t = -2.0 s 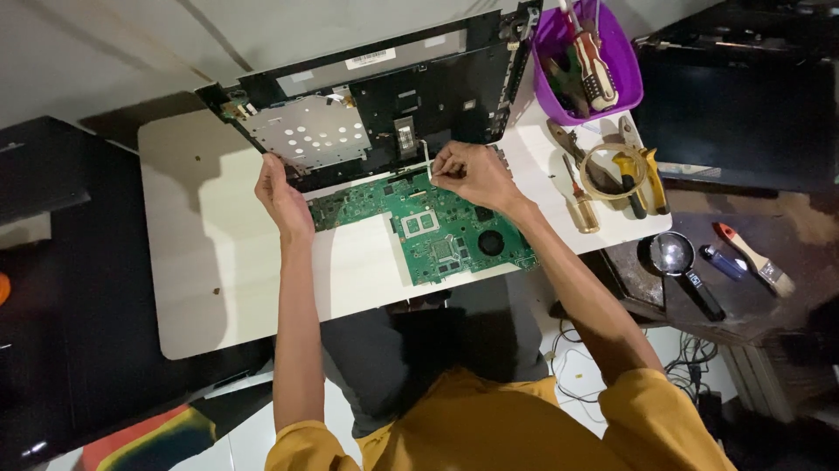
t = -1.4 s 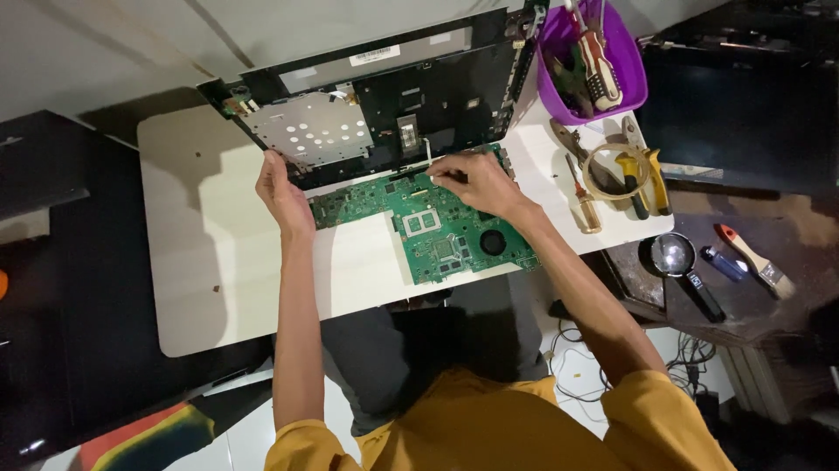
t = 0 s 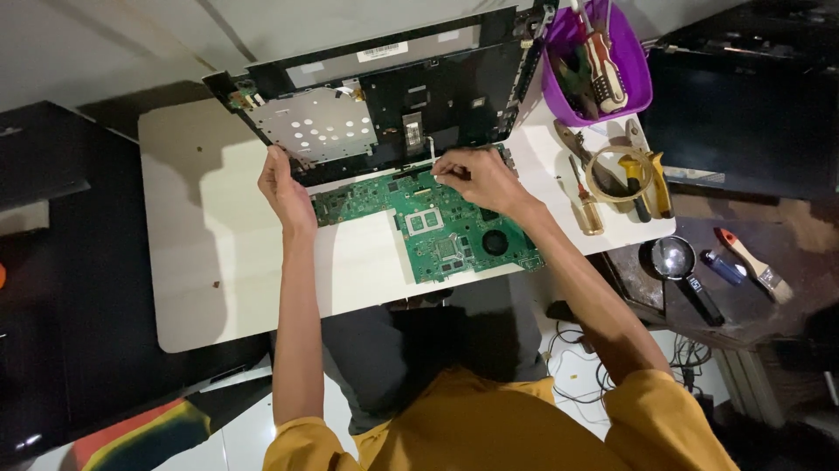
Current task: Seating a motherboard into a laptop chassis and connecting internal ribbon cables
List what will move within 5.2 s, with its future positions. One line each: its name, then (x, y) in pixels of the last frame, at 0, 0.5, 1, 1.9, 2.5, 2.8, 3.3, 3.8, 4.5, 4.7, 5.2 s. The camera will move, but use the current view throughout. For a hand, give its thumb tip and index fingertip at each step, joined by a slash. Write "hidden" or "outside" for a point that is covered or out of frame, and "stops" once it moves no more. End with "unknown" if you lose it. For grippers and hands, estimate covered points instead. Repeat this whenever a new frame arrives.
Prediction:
left hand: (272, 147)/(297, 172) (273, 149)/(295, 163) (277, 156)/(287, 144) (279, 154)/(290, 142) (279, 146)/(295, 139) (279, 144)/(291, 133) (277, 148)/(298, 148) (273, 150)/(297, 155) (270, 152)/(295, 161) (269, 148)/(294, 164) (272, 152)/(292, 149)
right hand: (437, 178)/(434, 171) (435, 175)/(430, 176) (434, 180)/(428, 174) (443, 180)/(443, 179) (437, 178)/(440, 182) (435, 184)/(441, 182) (437, 176)/(440, 177) (434, 176)/(442, 175) (434, 178)/(443, 182) (432, 181)/(439, 181) (447, 165)/(448, 165)

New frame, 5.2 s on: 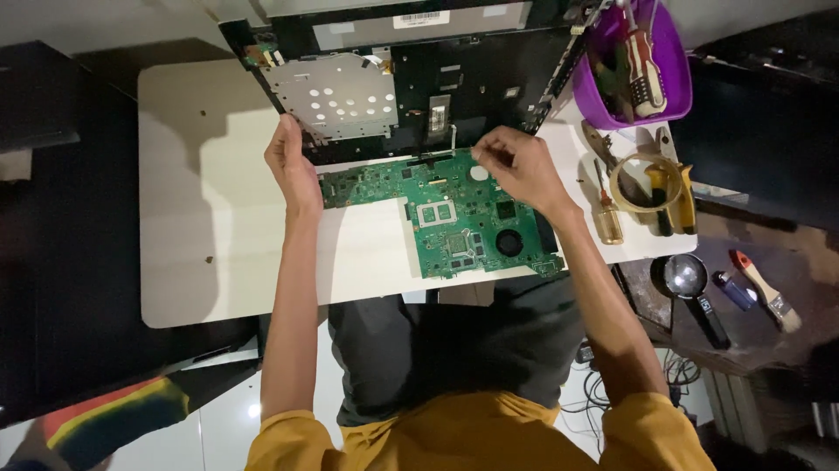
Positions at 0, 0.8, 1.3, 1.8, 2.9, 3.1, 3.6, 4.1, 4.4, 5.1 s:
left hand: (287, 124)/(309, 123) (287, 123)/(305, 114) (287, 122)/(302, 111) (287, 125)/(299, 111) (283, 127)/(293, 111) (284, 128)/(293, 113) (283, 128)/(302, 119) (285, 126)/(297, 114) (284, 126)/(302, 117) (284, 124)/(309, 128)
right hand: (475, 154)/(476, 155) (456, 157)/(456, 161) (460, 169)/(457, 172) (461, 168)/(457, 164) (452, 167)/(462, 168) (453, 166)/(463, 169) (452, 167)/(459, 167) (453, 166)/(460, 166) (454, 166)/(459, 164) (452, 164)/(465, 169)

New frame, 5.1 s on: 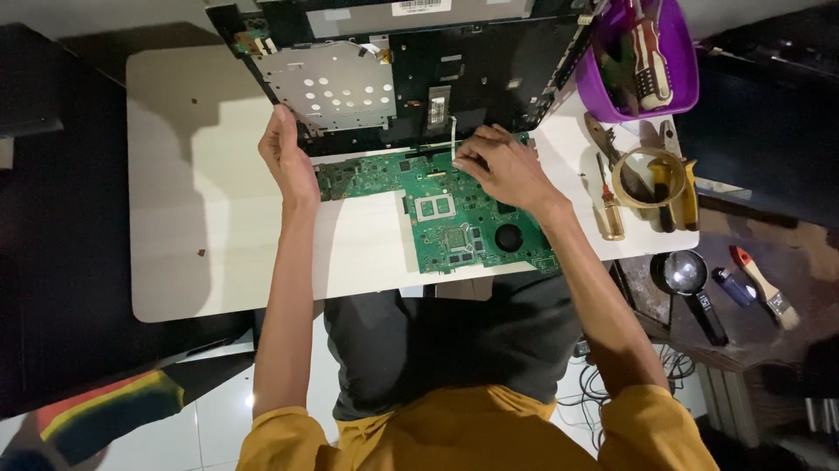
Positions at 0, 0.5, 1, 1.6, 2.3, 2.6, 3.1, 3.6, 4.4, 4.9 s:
left hand: (280, 115)/(306, 120) (279, 119)/(305, 119) (278, 115)/(307, 131) (280, 115)/(307, 127) (281, 117)/(304, 113) (280, 116)/(301, 110) (280, 114)/(306, 127) (281, 117)/(301, 112) (282, 117)/(302, 112) (279, 112)/(305, 138)

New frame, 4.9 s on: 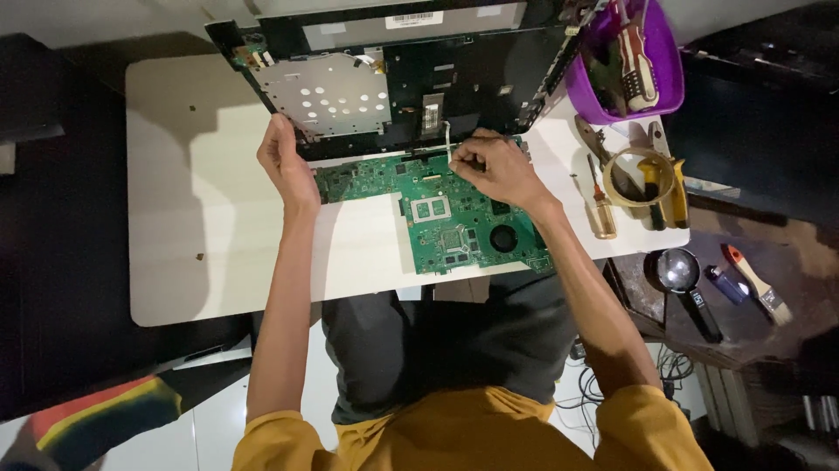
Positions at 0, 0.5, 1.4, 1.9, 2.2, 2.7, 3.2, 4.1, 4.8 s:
left hand: (277, 119)/(302, 144) (278, 122)/(306, 132) (279, 126)/(298, 116) stops

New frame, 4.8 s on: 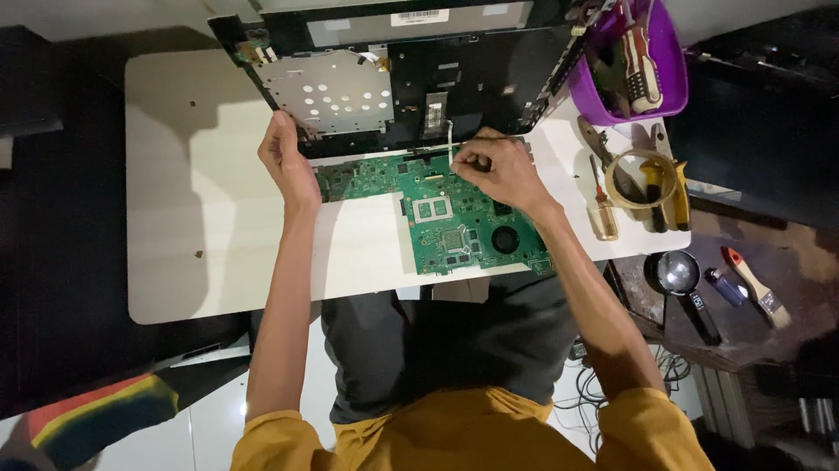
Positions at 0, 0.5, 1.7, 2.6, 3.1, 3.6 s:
black laptop chassis: (409, 75) (410, 73) (409, 73) (408, 54) (408, 41) (398, 60)
white ribbon cable: (451, 141) (450, 132) (451, 135) (451, 130) (451, 115) (448, 119)
left hand: (280, 121)/(302, 117) (281, 120)/(307, 126) (278, 118)/(305, 132) (278, 102)/(303, 125) (283, 70)/(309, 84) (289, 84)/(304, 92)
right hand: (456, 164)/(457, 161) (462, 166)/(459, 159) (457, 164)/(451, 156) (461, 162)/(457, 151) (467, 144)/(460, 136) (465, 146)/(465, 142)

